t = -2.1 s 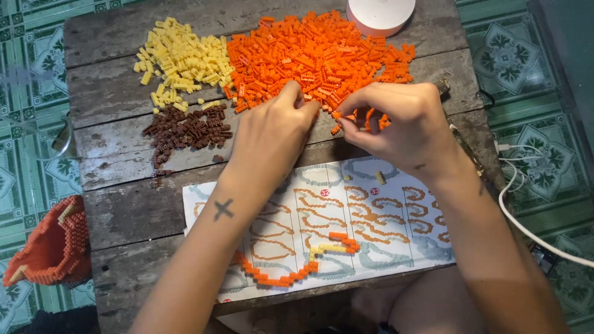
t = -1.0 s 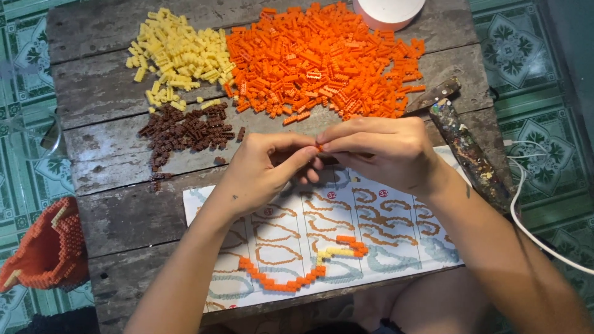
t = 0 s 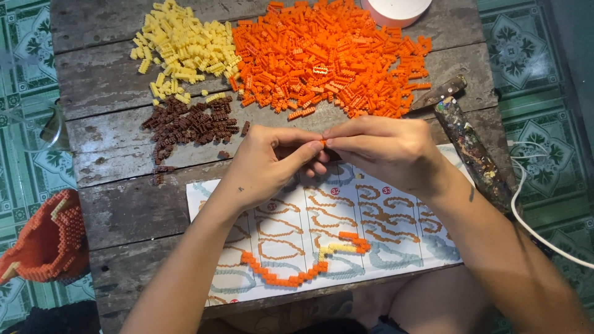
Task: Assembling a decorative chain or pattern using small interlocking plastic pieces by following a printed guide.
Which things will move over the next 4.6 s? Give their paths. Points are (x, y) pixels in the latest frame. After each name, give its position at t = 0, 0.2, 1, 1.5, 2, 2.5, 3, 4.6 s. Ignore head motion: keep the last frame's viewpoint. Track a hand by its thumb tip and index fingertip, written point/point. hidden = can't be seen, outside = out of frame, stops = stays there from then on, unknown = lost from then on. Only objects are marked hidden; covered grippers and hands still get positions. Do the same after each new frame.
orange and yellow brick chain: (316, 269) (316, 269) (321, 260) (293, 227) (290, 228) (282, 225) (281, 225) (281, 235)
small orange brick: (324, 142) (323, 142) (343, 165) (340, 205) (335, 200) (327, 197) (321, 210) (319, 211)
small orange brick: (326, 142) (325, 142) (346, 164) (344, 202) (338, 201) (330, 199) (319, 207) (315, 208)
left hand: (319, 147)/(331, 140) (320, 148)/(332, 142) (346, 266)/(331, 244) (319, 235)/(325, 224) (319, 239)/(321, 229) (331, 245)/(320, 223) (329, 243)/(316, 225) (327, 245)/(318, 228)
right hand: (333, 144)/(328, 147) (337, 144)/(328, 148) (347, 177)/(331, 165) (344, 217)/(335, 210) (350, 214)/(353, 213) (344, 211)/(334, 207) (332, 222)/(332, 218) (337, 220)/(338, 228)

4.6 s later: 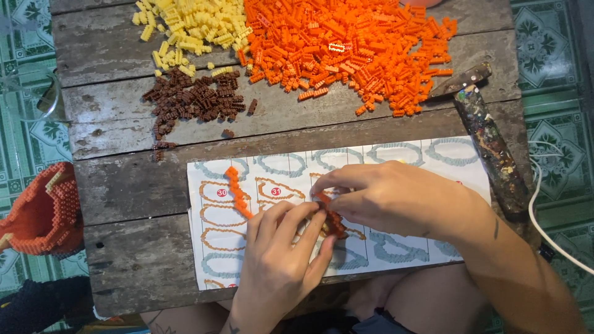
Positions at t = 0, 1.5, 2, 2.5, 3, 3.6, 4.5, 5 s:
orange and yellow brick chain: (283, 221) (295, 233) stops
small orange brick: hidden hidden hidden (323, 91) (323, 107) (331, 110) (344, 116) (348, 118)
small orange brick: hidden hidden hidden hidden hidden (369, 86) (354, 106) (353, 108)
right hand: (342, 208)/(343, 217) (385, 88)/(378, 86) (379, 89)/(386, 83) (388, 79)/(390, 71) (382, 82)/(385, 79) (376, 90)/(373, 87) (361, 110)/(362, 103) (360, 110)/(359, 106)

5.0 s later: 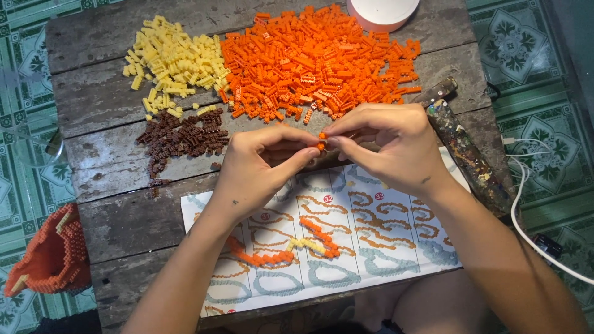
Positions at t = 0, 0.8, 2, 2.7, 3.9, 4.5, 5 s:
orange and yellow brick chain: (285, 255) (285, 255) (285, 255) (319, 276) (329, 269) (326, 270) (312, 274)
small orange brick: (321, 146) (316, 143) (312, 148) (324, 202) (331, 233) (332, 233) hidden
small orange brick: (323, 136) (321, 140) (317, 148) (328, 201) (336, 231) (337, 231) hidden
left hand: (315, 153)/(318, 143) (313, 151)/(317, 138) (305, 155)/(310, 149) (321, 209)/(315, 209) (329, 240)/(314, 235) (326, 240)/(310, 237) (306, 214)/(299, 223)
right hand: (330, 138)/(328, 135) (329, 144)/(326, 141) (334, 147)/(328, 141) (358, 259)/(352, 244) (345, 238)/(343, 232) (349, 247)/(345, 230) (339, 273)/(345, 252)

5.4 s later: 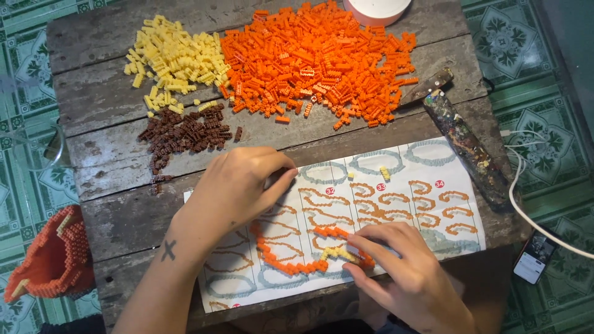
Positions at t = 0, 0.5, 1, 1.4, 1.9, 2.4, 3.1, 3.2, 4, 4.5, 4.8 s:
small orange brick: (282, 120) (282, 120) (282, 120) (284, 134) (283, 142) (283, 137) (283, 138) (283, 138) (286, 133) stops
left hand: (294, 173)/(288, 172) (293, 171)/(290, 170) (272, 132)/(273, 113) (279, 136)/(279, 133) (280, 145)/(286, 139) (277, 142)/(284, 132) stops
right hand: (346, 265)/(351, 241) (334, 256)/(339, 225) (355, 142)/(353, 133) (306, 112)/(310, 108) (308, 141)/(306, 140) (298, 140)/(296, 139) (301, 141)/(300, 142) (302, 142)/(299, 143) (307, 134)/(304, 133) stops

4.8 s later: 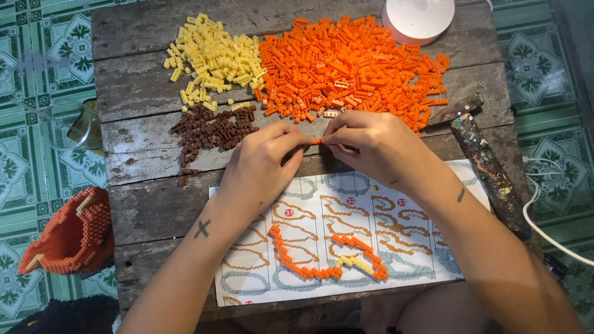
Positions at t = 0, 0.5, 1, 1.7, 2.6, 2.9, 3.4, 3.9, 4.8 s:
small orange brick: (314, 141) (314, 142) (311, 147) (300, 138) (300, 141) (301, 142) (289, 149) (288, 156) (307, 190)
small orange brick: (319, 141) (325, 141) (321, 147) (311, 135) (311, 139) (312, 139) (302, 143) (303, 150) (318, 191)
small orange brick: hidden hidden (338, 112) (319, 132) (321, 136) (321, 137) (316, 138) (319, 145) (347, 188)
left hand: (302, 149)/(311, 143) (300, 148)/(309, 138) (316, 150)/(312, 144) (314, 139)/(319, 126) (316, 140)/(321, 129) (317, 140)/(322, 129) (315, 141)/(320, 129) (322, 149)/(323, 140) (344, 194)/(340, 188)
right hand: (333, 146)/(330, 144) (361, 100)/(361, 94) (341, 110)/(348, 110) (332, 134)/(324, 125) (332, 139)/(324, 130) (331, 139)/(325, 129) (326, 141)/(323, 133) (332, 145)/(329, 130) (384, 248)/(383, 225)

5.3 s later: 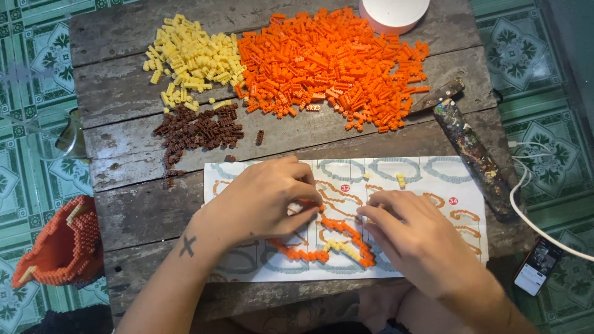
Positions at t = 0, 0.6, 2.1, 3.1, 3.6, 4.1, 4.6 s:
orange and yellow brick chain: (322, 254) (322, 254) (317, 254) (329, 253) (330, 244) (316, 210) (299, 234)
printed paper guide: (345, 220) (334, 222) stops
small orange brick: (303, 202) (285, 209) (292, 215) hidden hidden hidden hidden
small orange brick: (313, 205) (296, 211) hidden hidden hidden hidden hidden
small orange brick: (321, 209) (305, 213) (314, 223) hidden hidden hidden hidden
left hand: (318, 212)/(314, 209) (299, 214)/(298, 216) (308, 224)/(305, 225) (296, 212)/(293, 212) (299, 214)/(298, 218) (319, 186)/(324, 191) (292, 205)/(297, 203)
right hand: (369, 225)/(368, 212) (362, 222)/(360, 201) (321, 230)/(322, 230) (365, 167)/(362, 152) (343, 116)/(346, 105) (322, 90)/(328, 91) (304, 164)/(294, 158)

